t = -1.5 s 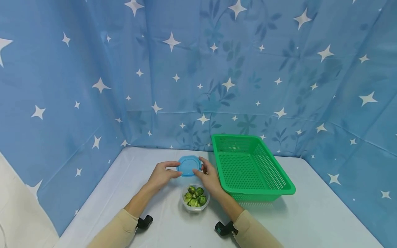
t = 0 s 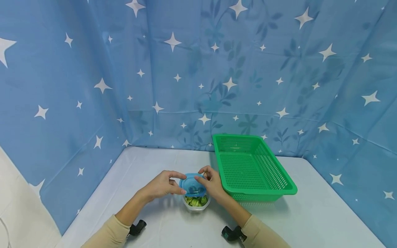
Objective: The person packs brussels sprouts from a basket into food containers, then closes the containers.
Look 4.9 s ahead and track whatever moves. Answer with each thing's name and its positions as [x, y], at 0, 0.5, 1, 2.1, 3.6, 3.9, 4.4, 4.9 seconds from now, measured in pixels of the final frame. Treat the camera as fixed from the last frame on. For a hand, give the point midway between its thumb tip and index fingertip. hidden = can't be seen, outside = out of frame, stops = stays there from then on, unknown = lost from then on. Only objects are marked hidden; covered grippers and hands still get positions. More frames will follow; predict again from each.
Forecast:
translucent blue plastic lid: [194, 185] [195, 187] [196, 191] [196, 194] stops
left hand: [189, 186] [190, 186] [191, 191] [191, 191] [191, 192] [191, 192] [193, 193] [194, 193]

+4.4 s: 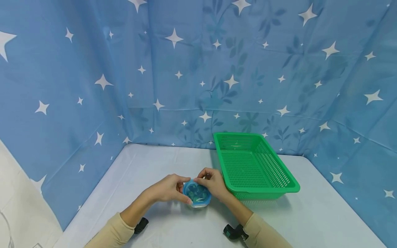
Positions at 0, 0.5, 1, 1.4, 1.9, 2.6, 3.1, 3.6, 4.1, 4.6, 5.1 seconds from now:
translucent blue plastic lid: [197, 192] [198, 192] [197, 192] [196, 191] [197, 191] [197, 191] [197, 191] [197, 191] [195, 183] [194, 180] [195, 177]
clear container of brussels sprouts: [197, 196] [197, 196] [197, 196] [197, 195] [197, 195] [197, 195] [197, 195] [197, 195] [195, 187] [195, 184] [195, 181]
left hand: [194, 191] [196, 191] [195, 191] [195, 190] [195, 189] [192, 186] [193, 186] [193, 186] [191, 181] [191, 178] [191, 176]
right hand: [199, 180] [199, 181] [199, 181] [198, 182] [200, 182] [200, 182] [200, 183] [200, 182] [201, 175] [199, 173] [199, 171]

